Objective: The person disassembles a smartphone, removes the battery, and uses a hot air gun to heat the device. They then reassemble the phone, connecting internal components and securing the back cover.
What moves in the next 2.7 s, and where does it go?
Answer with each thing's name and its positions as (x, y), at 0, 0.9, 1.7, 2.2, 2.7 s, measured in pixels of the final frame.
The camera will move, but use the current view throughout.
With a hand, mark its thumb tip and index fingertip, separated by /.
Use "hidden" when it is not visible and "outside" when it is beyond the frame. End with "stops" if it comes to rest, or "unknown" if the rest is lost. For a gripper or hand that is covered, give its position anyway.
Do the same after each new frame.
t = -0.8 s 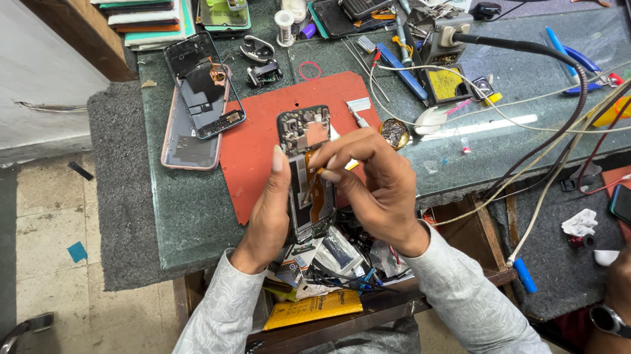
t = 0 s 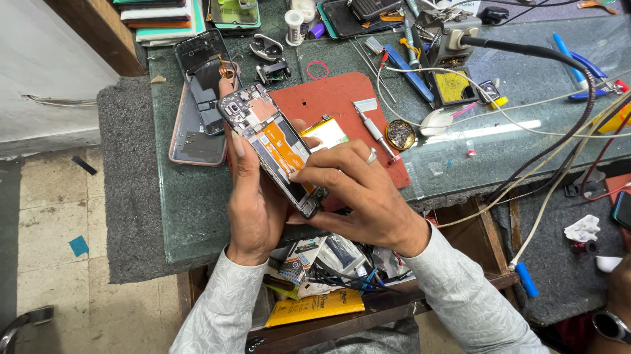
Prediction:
opened smartphone with exposed internals: (272, 149) (278, 157) (288, 143) stops
left hand: (230, 145)/(231, 95) (251, 137)/(234, 86) (283, 174)/(241, 90) (289, 171)/(245, 97) (290, 171)/(246, 99)
right hand: (308, 223)/(297, 175) (315, 223)/(302, 175) (322, 210)/(309, 160) stops

